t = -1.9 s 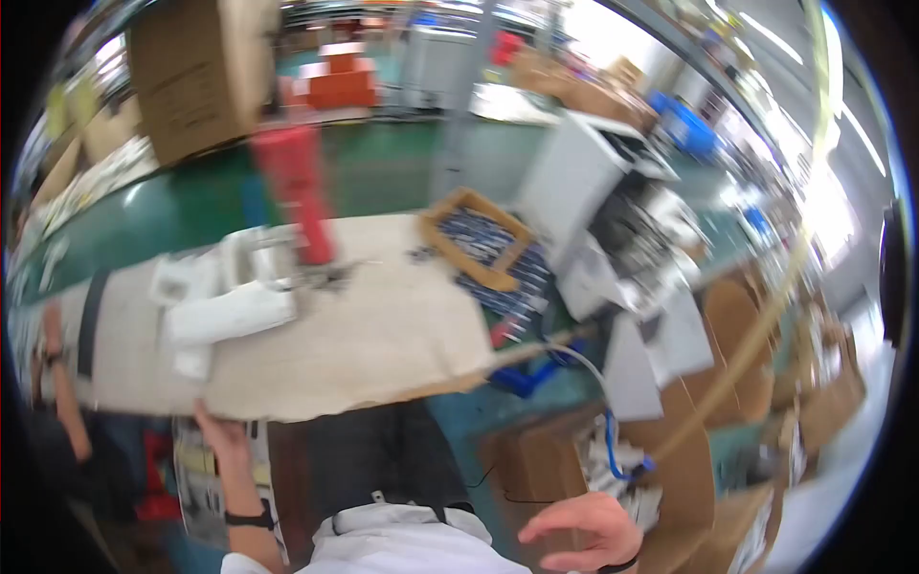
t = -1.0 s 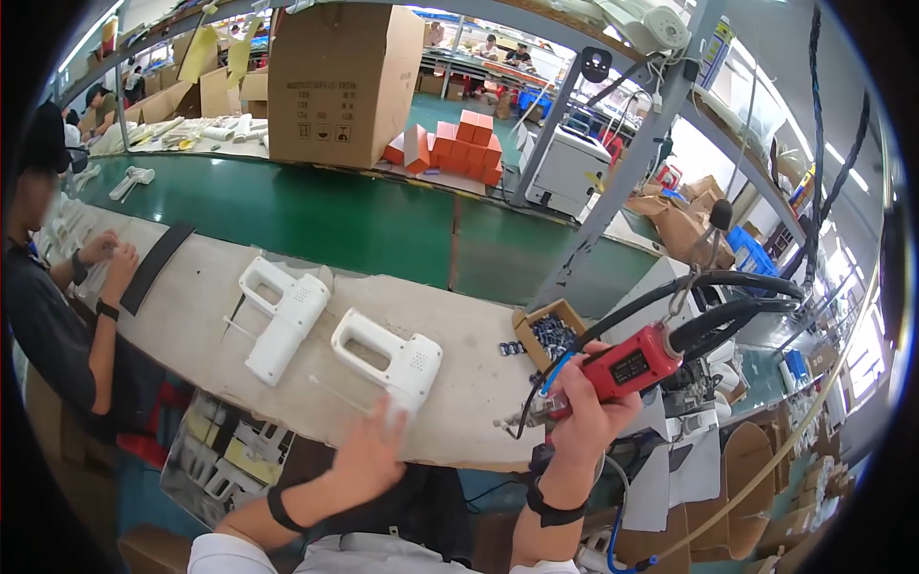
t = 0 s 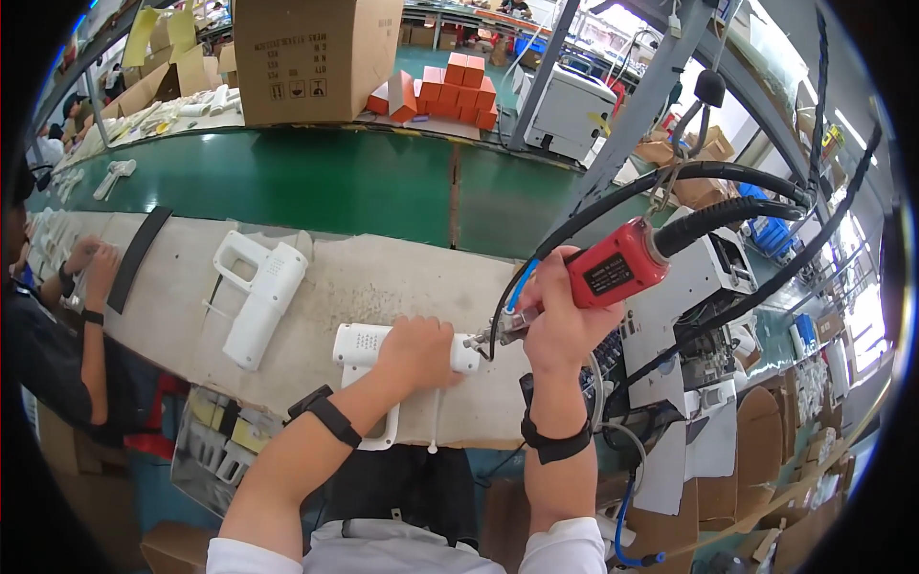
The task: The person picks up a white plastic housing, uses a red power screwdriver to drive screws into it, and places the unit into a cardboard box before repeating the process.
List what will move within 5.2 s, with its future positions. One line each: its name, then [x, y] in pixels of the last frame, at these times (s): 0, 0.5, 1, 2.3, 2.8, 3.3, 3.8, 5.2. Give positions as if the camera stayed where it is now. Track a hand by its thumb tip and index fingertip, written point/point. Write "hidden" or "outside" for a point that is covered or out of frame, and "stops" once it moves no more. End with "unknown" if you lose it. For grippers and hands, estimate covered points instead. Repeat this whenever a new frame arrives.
red power screwdriver: [613, 268] [568, 256] [623, 279] [491, 224] [533, 244] [558, 196] [471, 203] [525, 228]
white plastic housing: [392, 359] [394, 362] [393, 358] [421, 362] [429, 347] [429, 346] [430, 347] [433, 338]
left hand: [460, 378]/[438, 342] [457, 378]/[437, 342] [456, 373]/[437, 339] [421, 391]/[396, 333] [425, 376]/[410, 323] [399, 368]/[373, 319] [403, 368]/[380, 329] [413, 374]/[373, 309]
right hand: [550, 252]/[555, 252] [511, 248]/[514, 253] [553, 278]/[558, 275] [418, 229]/[420, 239] [456, 252]/[459, 256] [427, 202]/[427, 210] [372, 207]/[375, 217] [405, 244]/[407, 249]

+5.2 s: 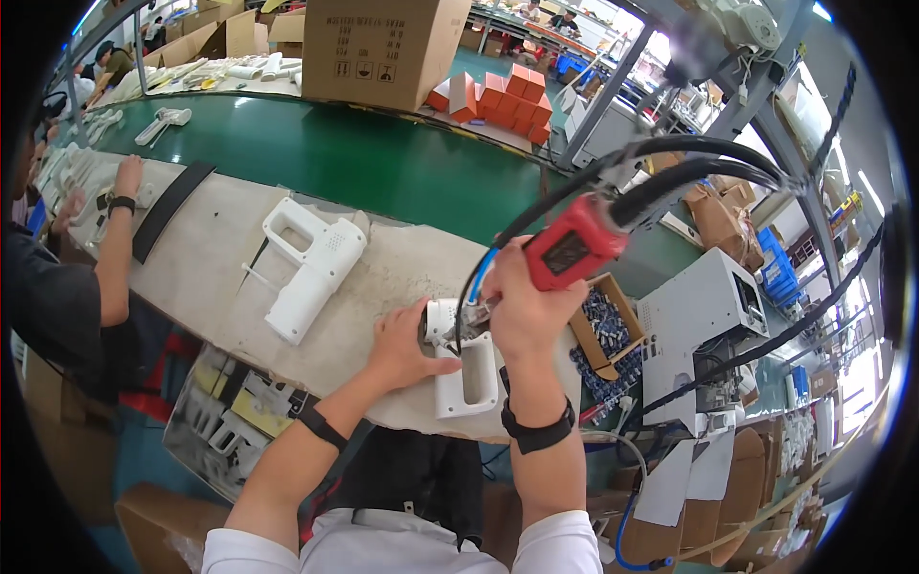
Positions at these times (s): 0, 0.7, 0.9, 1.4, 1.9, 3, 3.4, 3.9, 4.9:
red power screwdriver: [572, 245] [652, 290] [639, 284] [654, 282] [510, 275] [733, 310] [745, 377] [719, 350] [595, 278]
white plastic housing: [471, 337] [474, 292] [474, 292] [473, 291] [474, 291] outside hidden hidden hidden
white plastic housing: [316, 264] [316, 264] [316, 264] [316, 264] [316, 264] [316, 264] [316, 264] [404, 347] [417, 360]
left hand: [456, 368]/[422, 301] [452, 330]/[419, 273] [454, 332]/[420, 274] [453, 333]/[422, 276] [437, 319]/[422, 279] outside/[566, 550] [336, 344]/[318, 298] [434, 370]/[453, 312] [486, 385]/[469, 348]
right hand: [507, 244]/[508, 249] [590, 277]/[591, 281] [568, 275]/[568, 278] [563, 269]/[563, 272] [459, 273]/[461, 280] [695, 365]/[699, 342] [690, 366]/[686, 367] [657, 335]/[654, 335] [553, 262]/[554, 270]

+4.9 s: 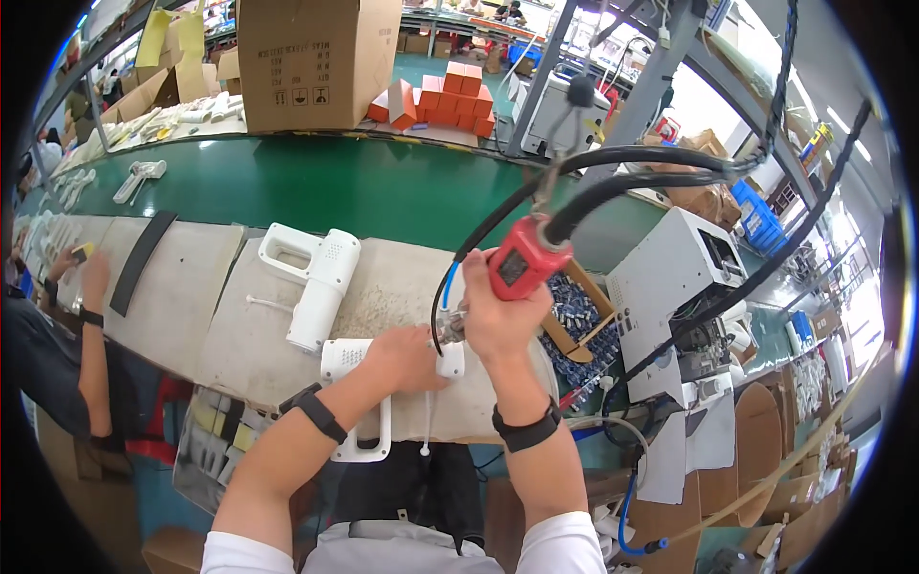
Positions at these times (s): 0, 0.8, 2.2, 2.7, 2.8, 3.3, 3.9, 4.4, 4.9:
red power screwdriver: [526, 261] [599, 271] [566, 250] [526, 255] [551, 262] [545, 269] [536, 223] [482, 234] [509, 256]
white plastic housing: [378, 370] [382, 366] [385, 365] [387, 369] [387, 367] [386, 360] [420, 368] [422, 368] [432, 352]
left hand: [450, 385]/[430, 350] [452, 367]/[459, 349] [442, 387]/[428, 344] [444, 383]/[427, 342] [444, 380]/[427, 339] [441, 380]/[423, 334] [422, 401]/[399, 349] [425, 399]/[406, 340] [439, 385]/[414, 333]
right hand: [475, 253]/[480, 260] [513, 262]/[517, 264] [506, 244]/[507, 247] [482, 249]/[484, 259] [500, 250]/[502, 258] [493, 265]/[494, 273] [468, 222]/[473, 230] [433, 235]/[439, 249] [464, 259]/[464, 268]

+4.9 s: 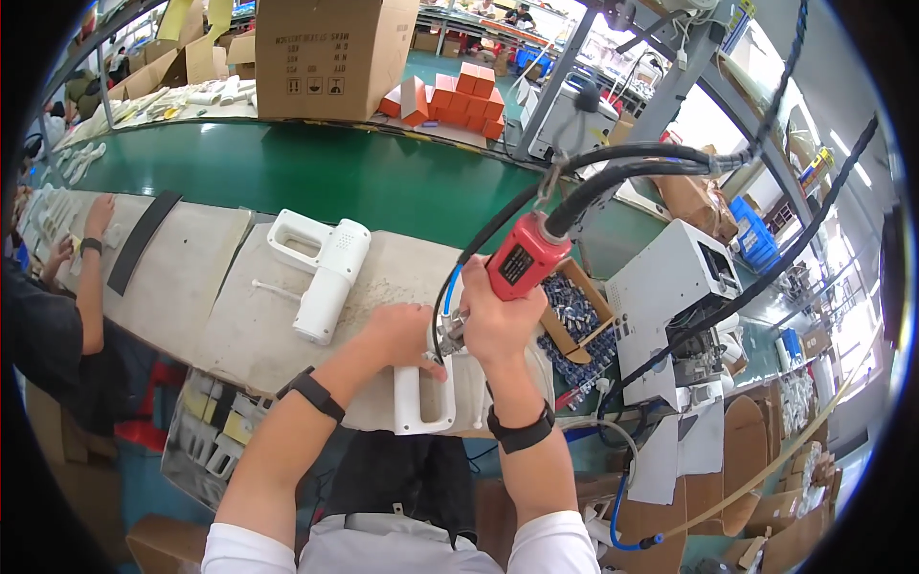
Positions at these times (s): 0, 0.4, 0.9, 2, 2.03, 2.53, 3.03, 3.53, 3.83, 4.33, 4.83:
red power screwdriver: [524, 258] [581, 251] [483, 204] [450, 250] [449, 249] [499, 258] [545, 278] [574, 282] [572, 272] [468, 251] [556, 241]
left hand: [443, 381]/[419, 330] [410, 362]/[386, 314] [417, 368]/[401, 329] [432, 375]/[415, 324] [431, 375]/[416, 327] [402, 366]/[400, 345] [394, 349]/[410, 340] [396, 346]/[409, 339] [402, 349]/[406, 330] [424, 374]/[398, 309] unknown
right hand: [482, 258]/[481, 267] [496, 242]/[496, 248] [419, 203]/[422, 211] [397, 254]/[401, 261] [395, 254]/[399, 260] [429, 260]/[430, 260] [453, 270]/[467, 265] [455, 272]/[471, 273] [467, 262]/[472, 259] [410, 251]/[412, 256] [472, 239]/[472, 239]

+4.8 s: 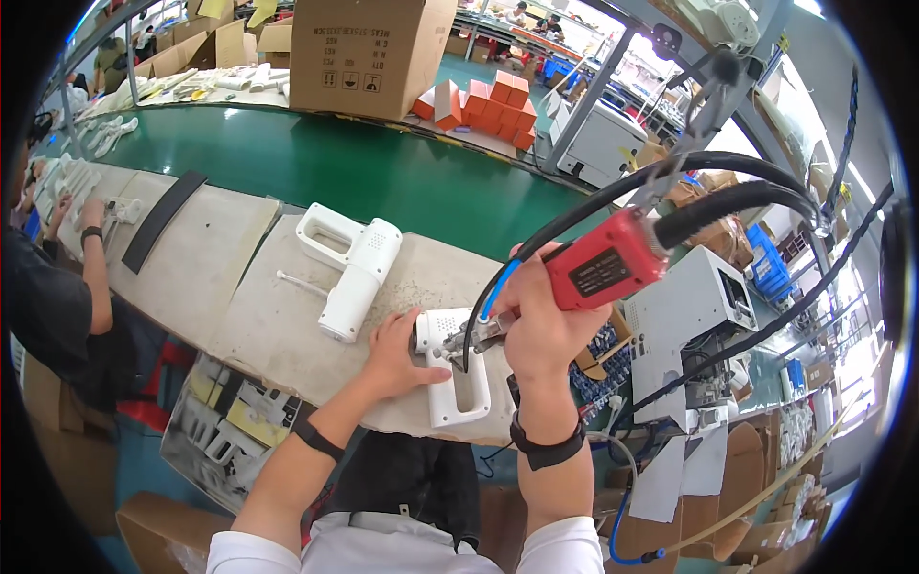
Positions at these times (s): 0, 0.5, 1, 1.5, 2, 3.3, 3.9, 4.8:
red power screwdriver: [602, 263] [557, 275] [608, 294] [621, 294] [507, 287] [473, 225] [473, 225] [621, 262]
white plastic housing: [467, 343] [471, 340] [470, 303] [464, 302] [459, 302] outside hidden hidden
white plastic housing: [355, 268] [355, 268] [355, 268] [355, 268] [355, 268] [355, 268] [355, 268] [385, 334]
right hand: [528, 255]/[527, 255] [500, 270]/[505, 273] [545, 286]/[549, 291] [543, 290]/[546, 289] [450, 292]/[454, 293] outside outside/[553, 564] [564, 247]/[566, 252]

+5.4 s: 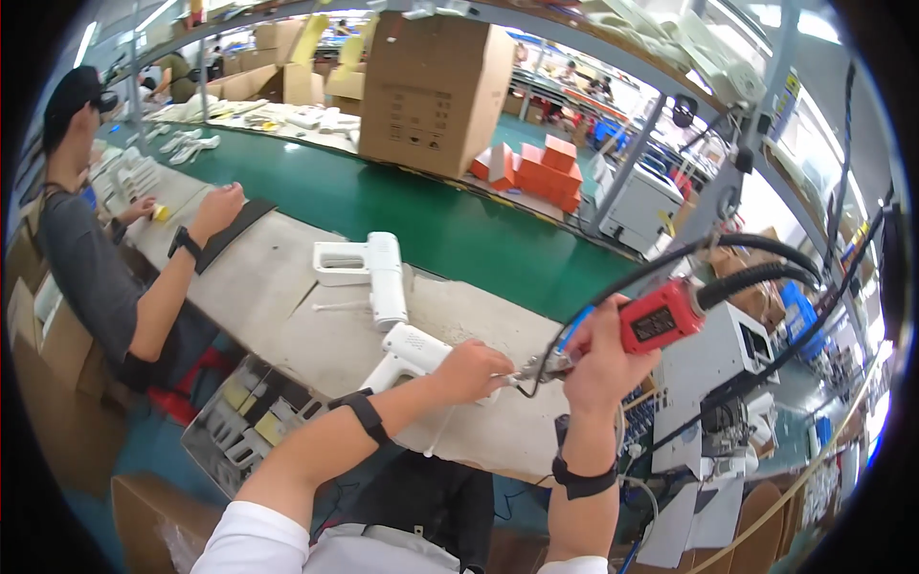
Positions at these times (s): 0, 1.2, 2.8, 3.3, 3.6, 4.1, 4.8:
red power screwdriver: [656, 319] [592, 315] [571, 282] [635, 302] [579, 313] [583, 262] [584, 276]
white plastic housing: [424, 362] [437, 381] [476, 393] [491, 383] [493, 384] [493, 387] [495, 378]
left hand: [506, 392]/[509, 372] [490, 410]/[492, 374] [479, 423]/[466, 371] [488, 411]/[476, 367] [489, 416]/[476, 367] [471, 408]/[455, 353] [480, 400]/[455, 351]
right hand: [607, 296]/[603, 300] [555, 300]/[552, 310] [538, 275]/[534, 286] [581, 290]/[576, 299] [540, 308]/[537, 319] [535, 256]/[533, 264] [521, 264]/[517, 270]

